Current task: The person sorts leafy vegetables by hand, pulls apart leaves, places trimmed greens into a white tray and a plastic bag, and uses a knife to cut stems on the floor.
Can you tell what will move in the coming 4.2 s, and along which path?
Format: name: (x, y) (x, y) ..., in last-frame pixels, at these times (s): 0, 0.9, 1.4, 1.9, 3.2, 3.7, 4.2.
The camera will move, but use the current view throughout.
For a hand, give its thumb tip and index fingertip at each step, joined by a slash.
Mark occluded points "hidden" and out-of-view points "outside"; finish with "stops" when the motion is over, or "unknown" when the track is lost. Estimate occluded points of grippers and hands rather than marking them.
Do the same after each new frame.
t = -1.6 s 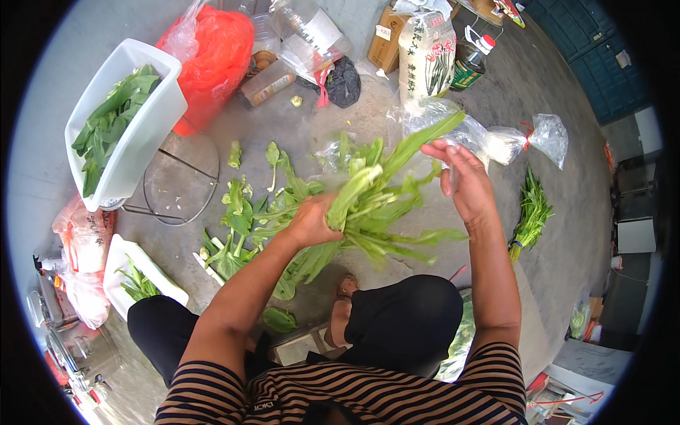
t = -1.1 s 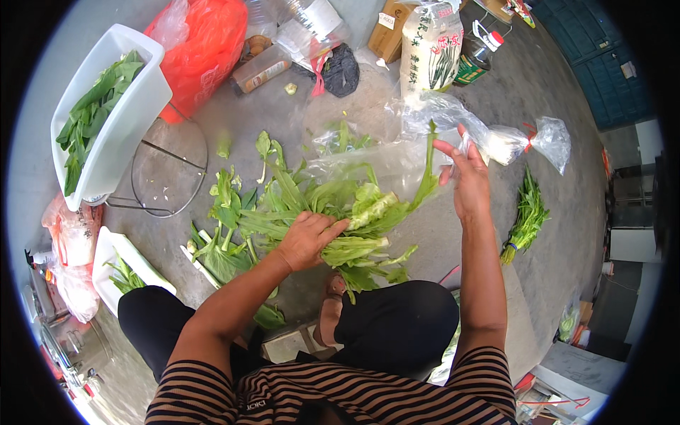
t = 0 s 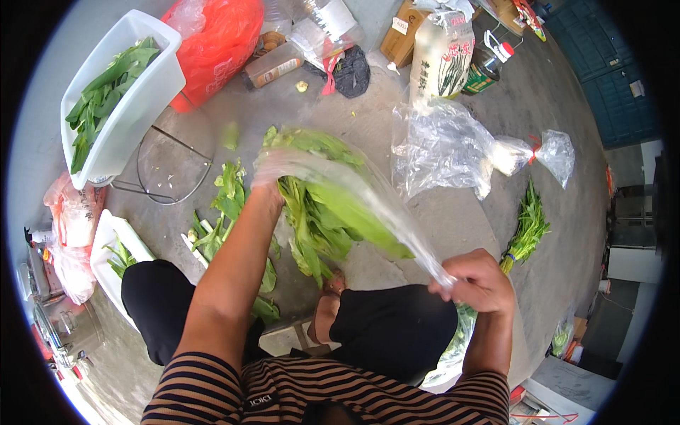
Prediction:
bunch of long green lettuce leaves: (322, 204) (337, 173) (346, 105) (327, 119) stops
translucent plastic bag: (351, 189) (332, 166) (354, 82) (317, 121) stops
small knife with pale green handle: (194, 251) (194, 251) (194, 251) (194, 251) (244, 191) (222, 193) (182, 201)
pile of leaf and stem trimmings: (223, 212) (223, 212) (223, 212) (223, 212) (269, 228) (262, 228) (262, 228)
short green stem stub: (229, 135) (229, 135) (229, 135) (229, 135) (229, 135) (231, 141) (268, 186)
left hand: (293, 150)/(309, 149) (238, 157)/(234, 156) outside (202, 197)/(183, 197) (257, 219)/(252, 208) (244, 223)/(244, 205) (212, 231)/(197, 217)
right hand: (443, 288)/(432, 286) (468, 204)/(449, 165) (512, 56)/(493, 51) (459, 134)/(452, 130) (290, 202)/(285, 192) (248, 150)/(237, 132) (279, 197)/(279, 191)

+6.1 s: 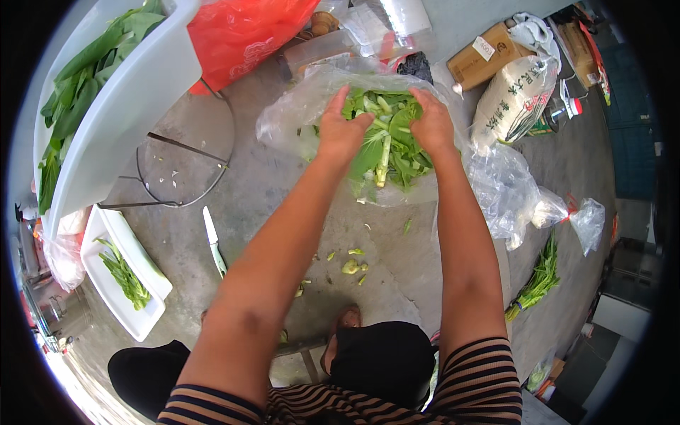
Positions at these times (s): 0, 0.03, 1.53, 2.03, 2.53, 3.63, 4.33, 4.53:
bunch of long green lettuce leaves: (412, 149) (412, 149) (412, 149) (412, 149) (412, 149) (412, 149) (412, 149) (405, 137)
pile of leaf and stem trimmings: (380, 136) (380, 137) (364, 145) stops
left hand: (365, 118)/(350, 97) (362, 114)/(347, 96) (341, 152)/(327, 130) (283, 285)/(276, 276) (301, 277)/(292, 254) (359, 273)/(361, 251) (288, 139)/(272, 103) (273, 140)/(271, 133)
right hand: (411, 120)/(408, 94) (417, 118)/(414, 92) (337, 210)/(342, 201) (312, 210)/(309, 189) (356, 233)/(340, 215) (403, 223)/(405, 217) (428, 183)/(435, 187) (446, 168)/(442, 170)

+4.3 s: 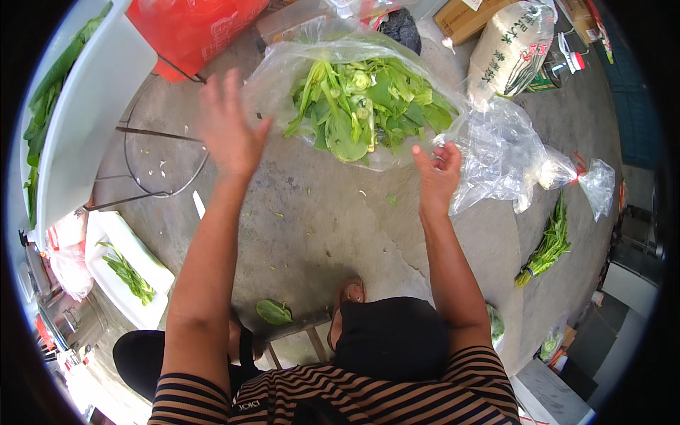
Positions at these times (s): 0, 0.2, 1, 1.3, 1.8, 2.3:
bunch of long green lettuce leaves: (404, 103) (397, 99) (389, 141) (337, 106) (344, 120) (344, 120)
translucent plastic bag: (356, 98) (354, 99) (351, 104) (282, 67) (327, 115) (327, 115)
pile of leaf and stem trimmings: (348, 109) (346, 110) (360, 157) (302, 123) (304, 135) (304, 135)
crinkled clear plastic bag with handles: (494, 154) (494, 154) (494, 154) (494, 154) (494, 154) (479, 154)
left hand: (265, 111)/(241, 77) (249, 115)/(247, 109) (181, 27)/(184, 29) unknown
right hand: (422, 144)/(431, 148) (440, 126)/(436, 129) (517, 61)/(496, 72) outside (456, 172)/(472, 154) (495, 205)/(503, 198)

